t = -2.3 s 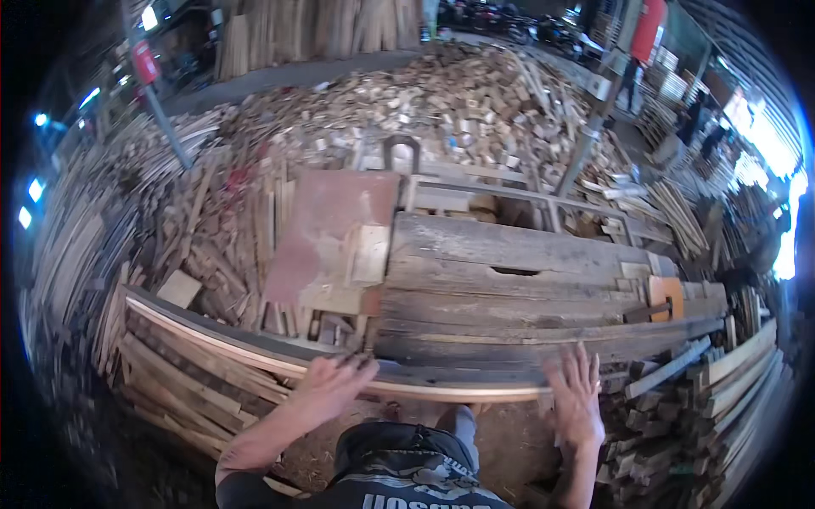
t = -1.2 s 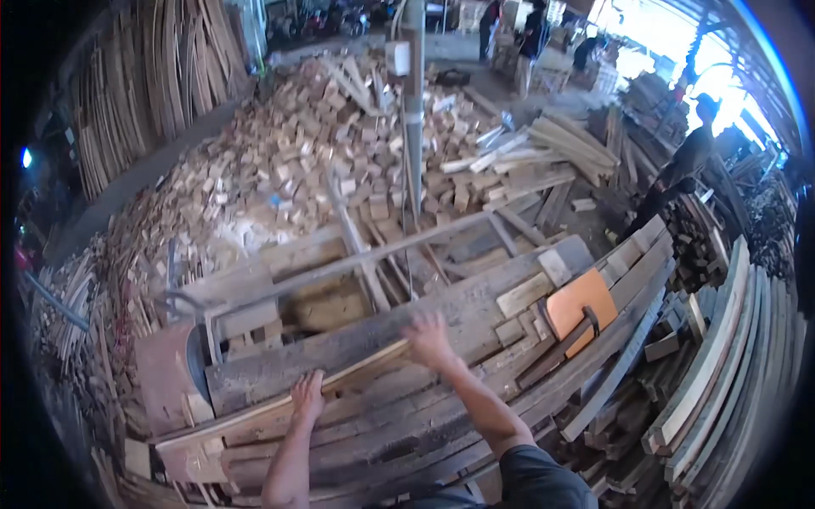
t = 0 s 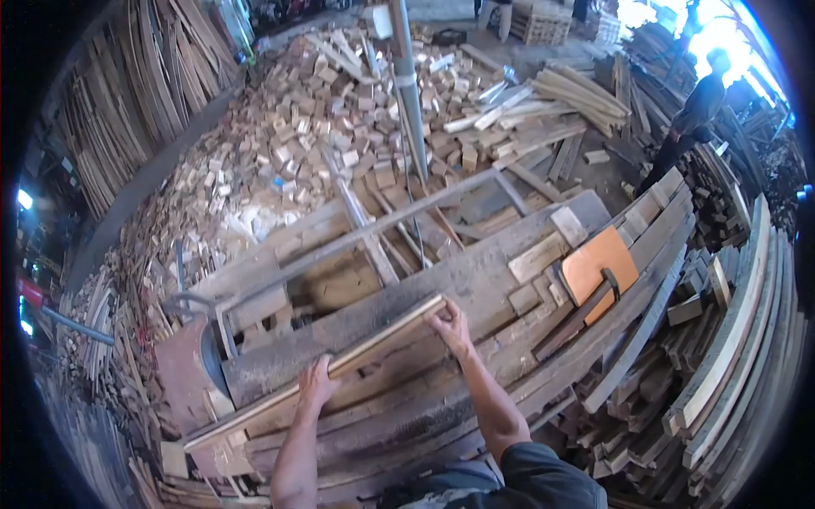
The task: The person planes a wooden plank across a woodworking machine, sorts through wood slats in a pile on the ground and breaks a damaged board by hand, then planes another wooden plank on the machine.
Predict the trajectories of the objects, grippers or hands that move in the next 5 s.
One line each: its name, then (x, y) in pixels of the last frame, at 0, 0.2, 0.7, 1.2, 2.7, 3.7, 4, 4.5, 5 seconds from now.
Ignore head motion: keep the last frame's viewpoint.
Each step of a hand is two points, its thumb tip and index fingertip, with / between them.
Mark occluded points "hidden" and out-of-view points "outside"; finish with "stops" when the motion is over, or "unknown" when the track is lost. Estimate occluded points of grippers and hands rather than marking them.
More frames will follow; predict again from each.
light wooden planks (stacked pair): (325, 374) (322, 375) (320, 376) (377, 362) (363, 380) (354, 386) stops
sliding wooden saw table: (452, 356) (452, 356) (452, 356) (452, 356) (408, 368) (391, 369) stops
left hand: (347, 378)/(329, 361) (343, 384)/(322, 365) (335, 384)/(319, 370) (374, 380)/(364, 359) (322, 391)/(314, 383) (338, 383)/(337, 374) (335, 383)/(337, 375) (339, 382)/(331, 382) (339, 386)/(331, 380)
right hand: (426, 317)/(438, 298) (427, 318)/(432, 302) (427, 312)/(435, 296) (459, 358)/(474, 337) (462, 390)/(470, 380) (480, 378)/(492, 372) (479, 376)/(492, 369) (473, 380)/(487, 374) (474, 380)/(485, 373)

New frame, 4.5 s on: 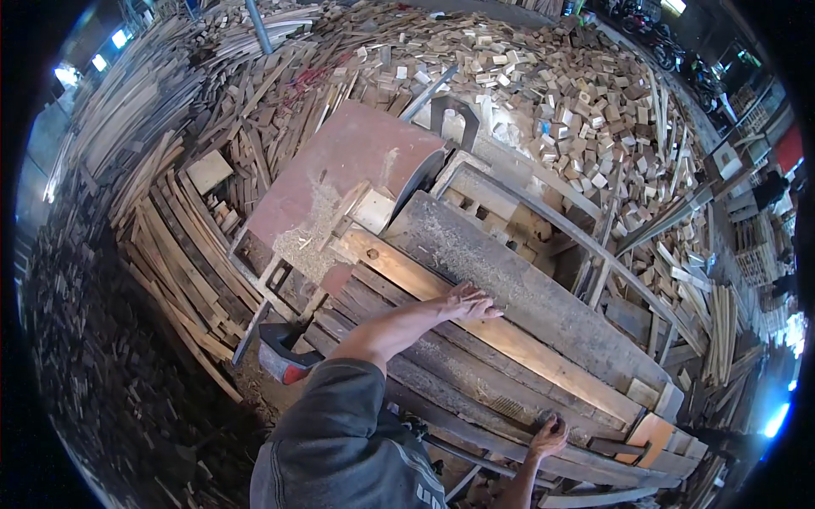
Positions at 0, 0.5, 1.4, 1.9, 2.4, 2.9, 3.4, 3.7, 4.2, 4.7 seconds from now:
light wooden planks (stacked pair): (499, 333) (498, 335) (507, 342) (535, 364) (546, 365) (536, 363) (510, 346) (515, 347) stops
sliding wooden saw table: (494, 340) (491, 342) (511, 348) (541, 376) (545, 377) (543, 375) (505, 338) (507, 339) (510, 337) (518, 336)
left hand: (495, 317)/(480, 307) (491, 320)/(482, 306) (487, 311)/(479, 305) (475, 332)/(476, 302) (476, 321)/(476, 298) (473, 316)/(473, 296) (483, 317)/(482, 298) stops
right hand: (554, 416)/(558, 420) (553, 416)/(556, 419) (551, 412)/(558, 414) (517, 404)/(521, 407) (523, 400)/(527, 402) (523, 398)/(527, 399) (534, 397)/(541, 399) (533, 398)/(539, 401) stops

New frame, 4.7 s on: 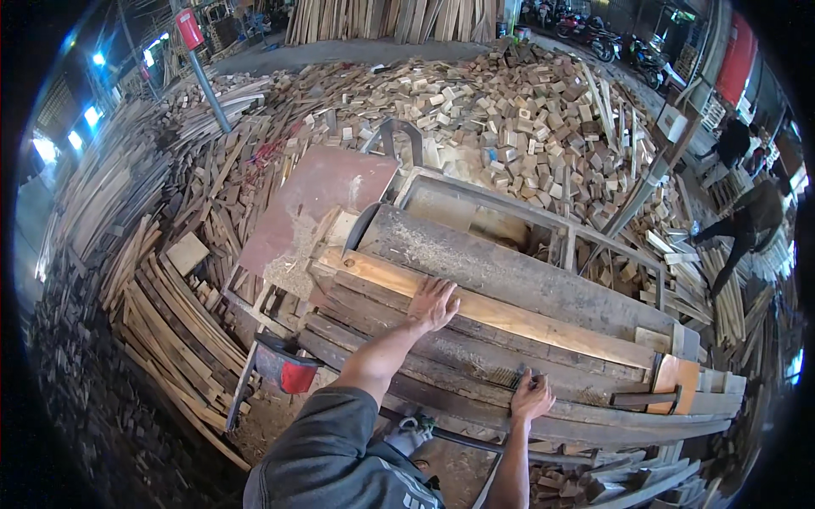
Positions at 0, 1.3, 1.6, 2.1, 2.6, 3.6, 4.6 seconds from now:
light wooden planks (stacked pair): (490, 312) (522, 320) (529, 323) (584, 357) (687, 288) (747, 183) hidden
sliding wooden saw table: (503, 328) (530, 360) (543, 355) (543, 355) (543, 355) (543, 355) (481, 331)
left hand: (456, 301)/(451, 283) (457, 312)/(458, 292) (445, 322)/(453, 299) (440, 380)/(436, 347) (607, 339)/(600, 328) (510, 382)/(505, 369) (283, 298)/(282, 289)
right hand: (528, 371)/(534, 379) (520, 374)/(528, 376) (535, 375)/(535, 378) (577, 378)/(556, 359) (499, 422)/(542, 398) (690, 196)/(664, 179) (511, 360)/(506, 357)

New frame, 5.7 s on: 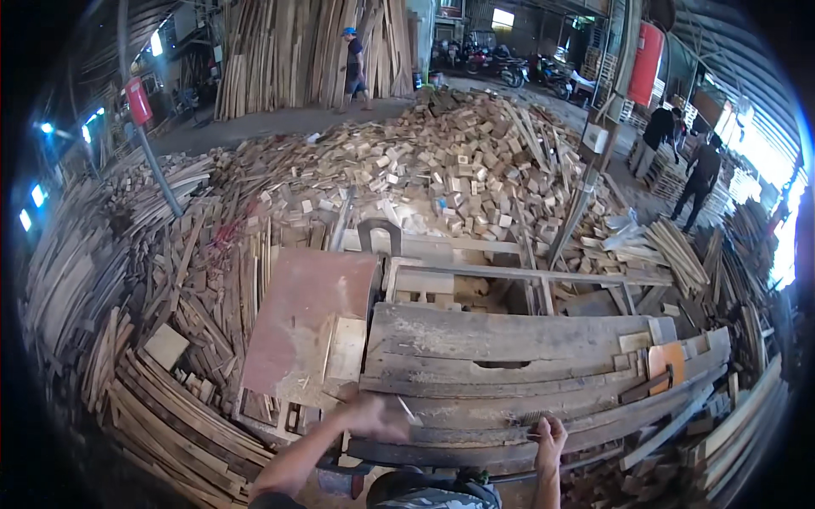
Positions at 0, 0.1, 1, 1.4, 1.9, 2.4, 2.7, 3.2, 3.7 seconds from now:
small wood offcut: (406, 411) (423, 454) (503, 450) (504, 493) (478, 486) hidden hidden hidden hidden
left hand: (392, 439)/(379, 424) (407, 471)/(405, 451) (429, 505)/(429, 492) outside outside outside outside outside outside
right hand: (543, 419)/(539, 418) (536, 421)/(533, 419) (503, 456)/(503, 452) (497, 489)/(497, 480) (457, 499)/(459, 489) (296, 394)/(283, 398) (232, 504)/(233, 492) outside outside

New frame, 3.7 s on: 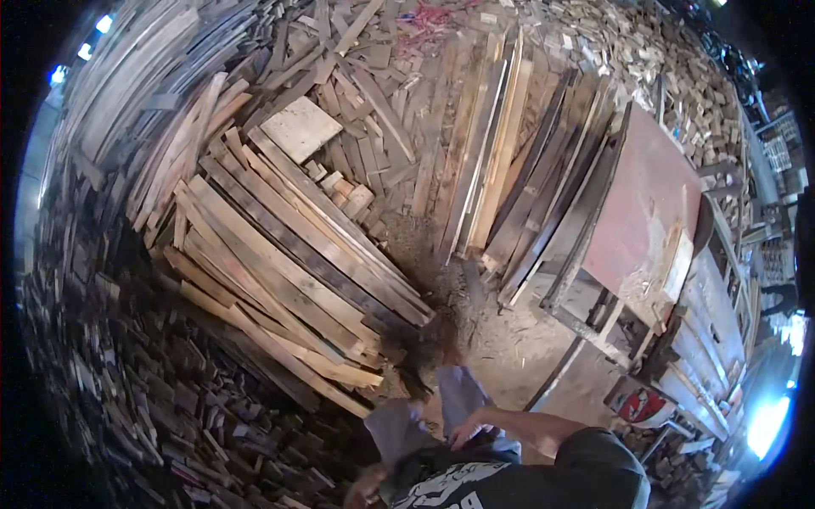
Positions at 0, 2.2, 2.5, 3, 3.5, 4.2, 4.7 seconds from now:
bundle of dark and pale wooden slats: (560, 210) (531, 229) (545, 234) (541, 234) (546, 233) (527, 237) (523, 240)
left hand: (384, 464)/(388, 464) (418, 308)/(415, 299) (418, 310)/(414, 300) (482, 299)/(479, 291) (511, 300)/(504, 285) (485, 285)/(480, 268) (484, 276)/(492, 275)
right hand: (447, 450)/(447, 449) (499, 293)/(507, 289) (515, 291)/(523, 289) (517, 289)/(528, 286) (527, 290)/(527, 286) (515, 280)/(517, 276) (491, 274)/(507, 274)

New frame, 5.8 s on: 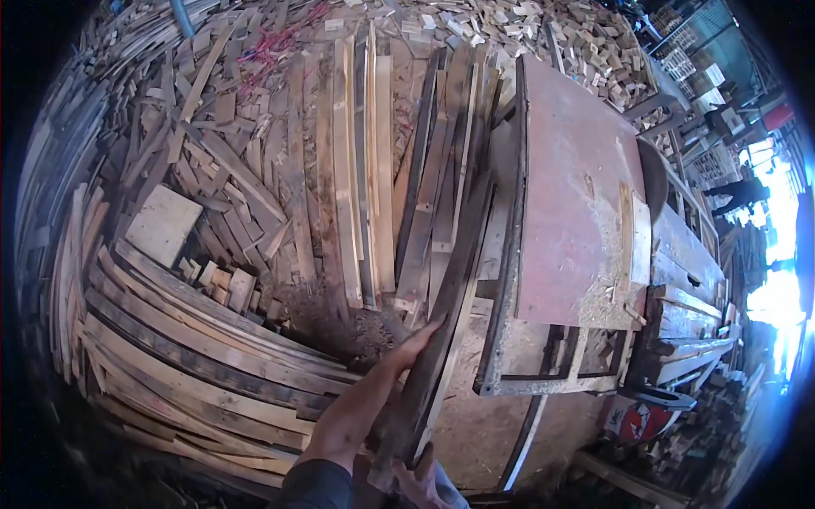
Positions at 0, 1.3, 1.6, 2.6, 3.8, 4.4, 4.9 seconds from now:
bundle of dark and pale wooden slats: (443, 324) outside (610, 485) (683, 449) (639, 253) (657, 274) (672, 278)
small wood offcut: hidden hidden hidden hidden hidden (626, 299) (747, 205)
left hand: (439, 318)/(448, 331) outside (547, 506)/(574, 486) (670, 471)/(689, 446) (622, 300)/(600, 309) (635, 299)/(617, 309) (741, 245)/(735, 227)
right hand: (387, 463)/(399, 448) (732, 420)/(726, 393) (689, 464)/(688, 445) (729, 408)/(725, 391) (688, 293)/(692, 280) stops

